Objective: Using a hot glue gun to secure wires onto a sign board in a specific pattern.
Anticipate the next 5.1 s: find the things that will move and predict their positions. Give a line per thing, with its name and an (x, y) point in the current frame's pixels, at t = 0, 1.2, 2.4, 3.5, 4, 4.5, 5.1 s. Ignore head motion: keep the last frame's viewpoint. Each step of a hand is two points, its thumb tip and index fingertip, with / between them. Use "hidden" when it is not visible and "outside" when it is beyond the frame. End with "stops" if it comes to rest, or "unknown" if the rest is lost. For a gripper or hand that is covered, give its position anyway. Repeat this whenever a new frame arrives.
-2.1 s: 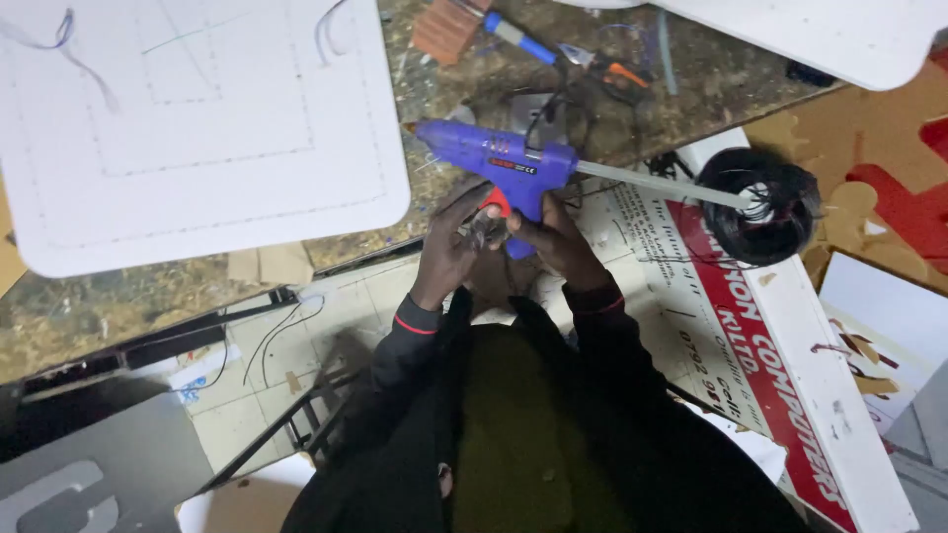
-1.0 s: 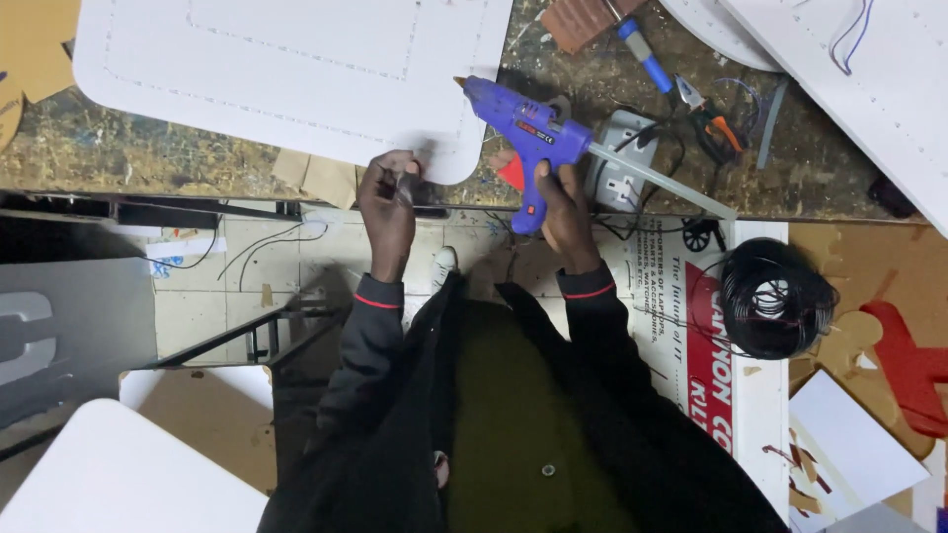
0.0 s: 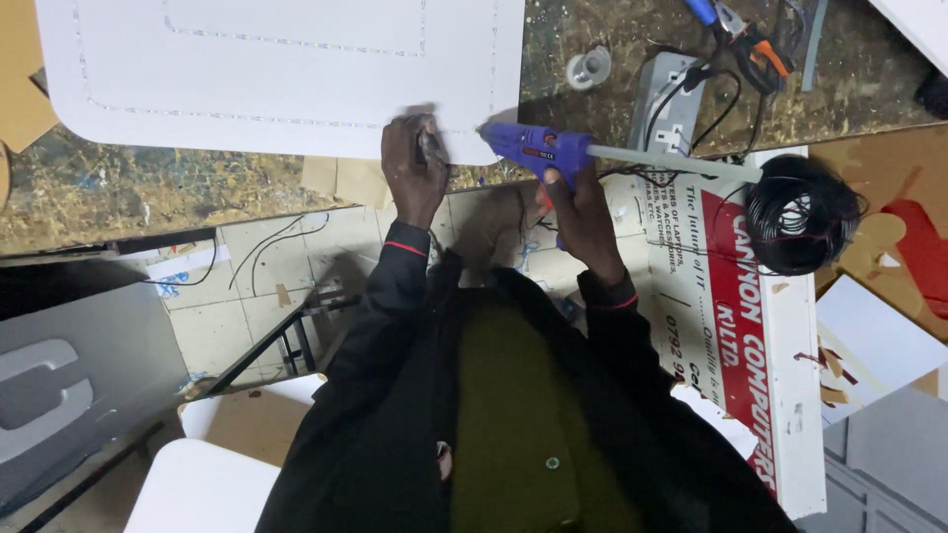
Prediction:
purple hot glue gun: (542, 152) (544, 122) (479, 77) outside outside outside outside
small crumpled grey scrap: (430, 145) (399, 122) (403, 120) (346, 20) stops
left hand: (425, 128)/(432, 124) (398, 106)/(400, 101) (403, 113)/(400, 109) (352, 8)/(344, 3) (350, 11)/(344, 6) stops
right hand: (550, 172)/(551, 163) (533, 143)/(531, 142) (488, 87)/(485, 99) outside outside outside (505, 5)/(510, 15)

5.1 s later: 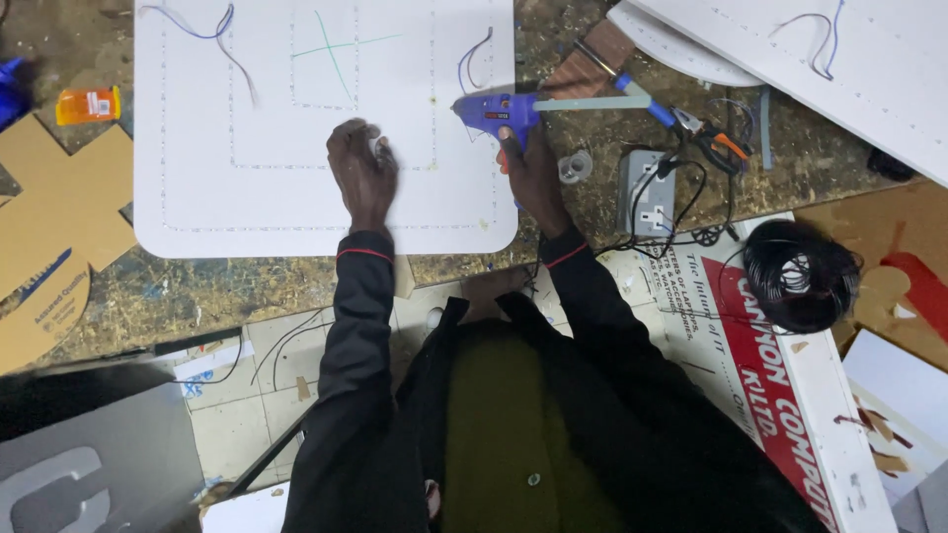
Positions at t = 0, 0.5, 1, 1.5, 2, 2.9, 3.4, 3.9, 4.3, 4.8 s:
purple hot glue gun: (501, 116) (576, 168) (743, 233) (742, 182) (743, 172) (596, 60) (545, 35) (549, 33) (549, 40) (552, 44)
small crumpled grey scrap: (378, 145) (401, 146) hidden hidden hidden (396, 74) hidden hidden hidden hidden
left hand: (381, 139)/(377, 136) (406, 137)/(393, 123) (598, 221)/(649, 176) (616, 216)/(650, 179) (620, 216)/(658, 172) (387, 69)/(393, 49) (404, 58)/(397, 47) (404, 64)/(400, 48) stops
right hand: (504, 125)/(509, 130) (552, 193)/(568, 175) (716, 241)/(713, 247) (710, 202)/(709, 195) (722, 192)/(709, 181) (602, 77)/(584, 66) (546, 43)/(539, 50) (548, 43)/(544, 49) (545, 52)/(549, 50) (548, 55)/(549, 53)

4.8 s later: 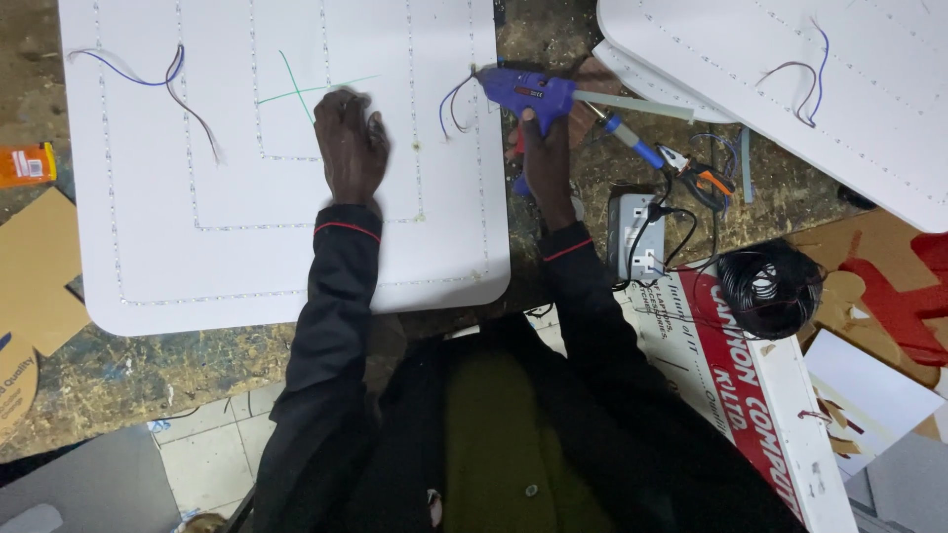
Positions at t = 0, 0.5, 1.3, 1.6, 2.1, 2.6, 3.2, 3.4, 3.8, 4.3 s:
purple hot glue gun: (530, 95) (529, 99) (544, 176) (541, 175) (515, 72) outside outside outside outside outside
small crumpled grey scrap: hidden hidden (357, 129) (349, 151) hidden hidden hidden hidden hidden hidden
left hand: (373, 116)/(367, 98) (369, 117)/(366, 102) (352, 120)/(356, 107) (341, 143)/(346, 123) (361, 106)/(347, 89) (387, 57)/(366, 40) (391, 55)/(369, 36) stops
right hand: (527, 109)/(527, 101) (526, 116)/(532, 102) (542, 193)/(542, 184) (540, 191)/(545, 172) (525, 88)/(517, 82) outside/(464, 18) outside/(462, 9) outside/(469, 2) outside outside

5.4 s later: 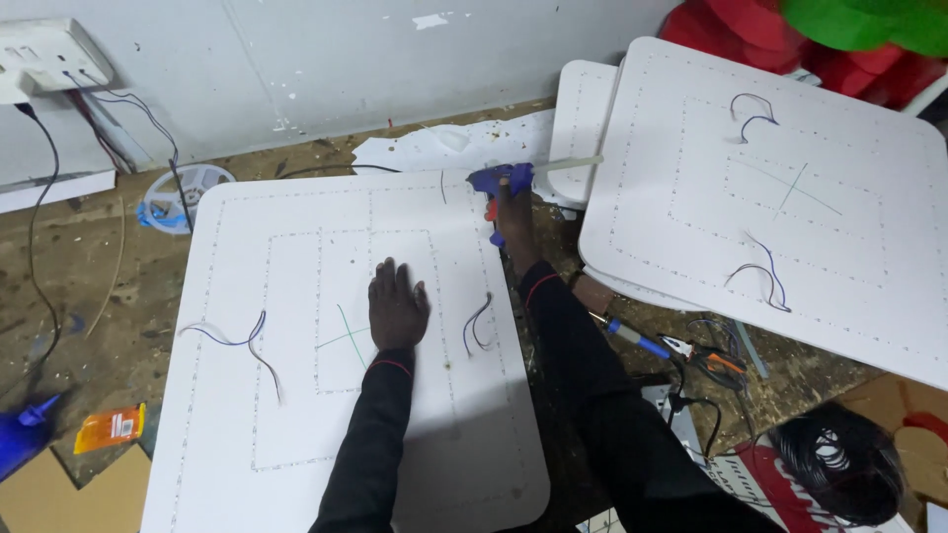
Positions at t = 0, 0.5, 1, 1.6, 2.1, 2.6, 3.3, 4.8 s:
purple hot glue gun: (502, 181) (497, 186) (504, 193) (445, 188) (414, 177) (413, 184) (395, 180) (336, 177)
left hand: (422, 282)/(405, 265) (424, 283)/(406, 268) (423, 280)/(406, 266) (424, 277)/(408, 262) (426, 274)/(409, 262) (425, 278)/(407, 264) (414, 283)/(395, 268) (402, 275)/(382, 263)
right hand: (507, 176)/(508, 181) (494, 186)/(503, 189) (499, 196)/(513, 191) (448, 186)/(449, 195) (410, 177)/(418, 182) (412, 185)/(419, 188) (391, 189)/(396, 181) (340, 173)/(341, 179)

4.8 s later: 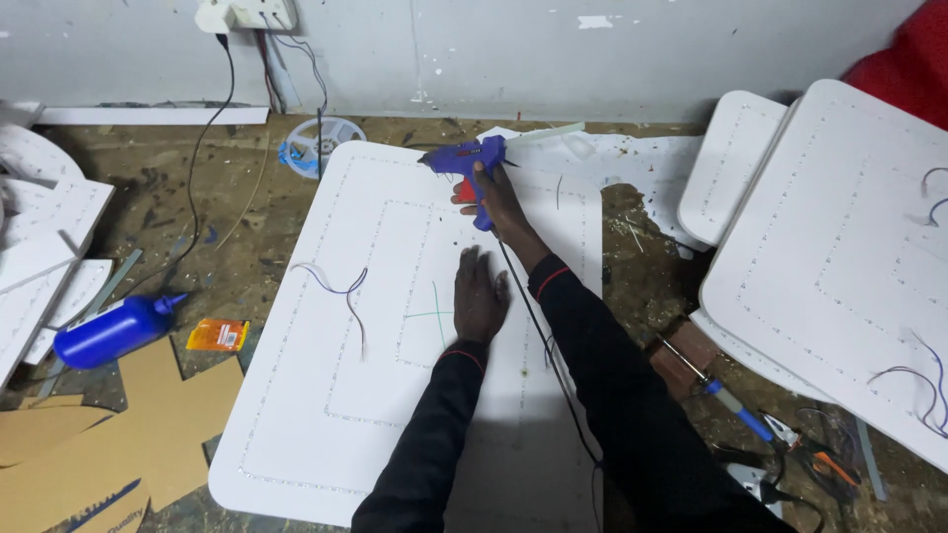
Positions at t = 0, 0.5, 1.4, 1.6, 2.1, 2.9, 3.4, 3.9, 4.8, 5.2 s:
purple hot glue gun: (470, 160) (477, 175) (468, 190) (477, 194) (532, 215) (521, 399) (456, 424) (439, 432) (457, 421) (413, 406)
small crumpled grey scrap: hidden hidden hidden hidden hidden (327, 327) (308, 331) stops
left hand: (504, 271)/(486, 254) (501, 271)/(486, 257) (497, 272)/(485, 260) (497, 269)/(484, 258) (502, 275)/(491, 261) (330, 324)/(339, 322) (317, 322)/(314, 321) (319, 328)/(315, 322) stops
right hand: (476, 157)/(472, 163) (482, 176)/(479, 183) (468, 197)/(470, 197) (476, 203)/(480, 202) (535, 224)/(530, 220) (513, 430)/(531, 397) (446, 442)/(456, 437) (423, 452)/(441, 448) (445, 445)/(465, 433) (402, 426)/(415, 424)

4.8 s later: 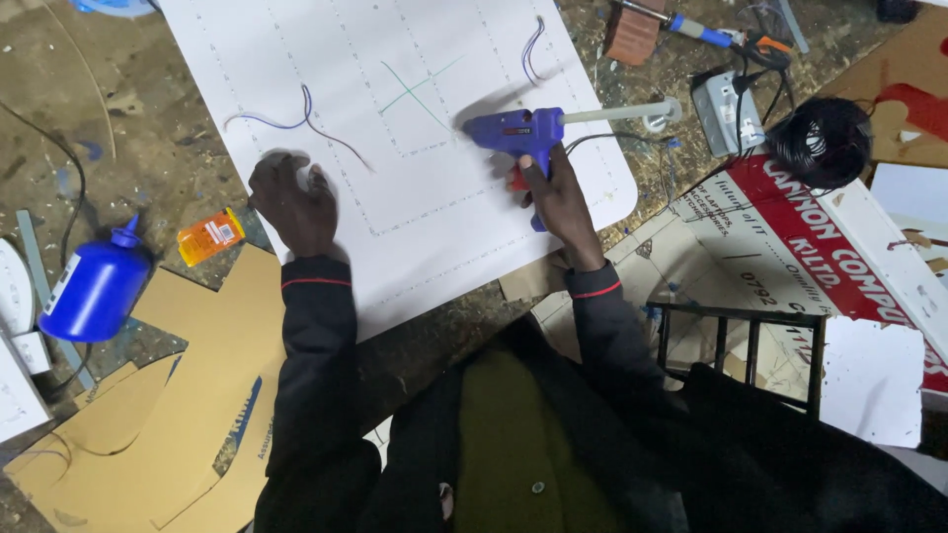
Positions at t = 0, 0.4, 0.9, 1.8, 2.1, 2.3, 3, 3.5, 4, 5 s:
purple hot glue gun: (518, 133) (469, 151) (447, 154) (608, 154) (579, 183) (547, 206) (462, 215) (446, 221) (435, 215) (347, 61)
small crumpled grey scrap: (310, 178) (307, 178) (309, 180) (309, 175) (309, 176) (309, 177) (311, 178) (311, 181) (312, 179) (307, 132)
left hand: (311, 163)/(304, 161) (313, 164)/(303, 161) (311, 163)/(303, 162) (315, 162)/(309, 156) (314, 160)/(308, 152) (316, 166)/(311, 160) (312, 173)/(306, 163) (313, 164)/(308, 164) (313, 170)/(307, 166) (309, 122)/(304, 114)
right hand: (525, 153)/(526, 145) (473, 169)/(477, 170) (452, 175)/(458, 174) (611, 175)/(617, 160) (587, 204)/(581, 193) (558, 222)/(553, 215) (475, 240)/(475, 197) (460, 245)/(459, 201) (448, 241)/(451, 200) (344, 71)/(359, 81)

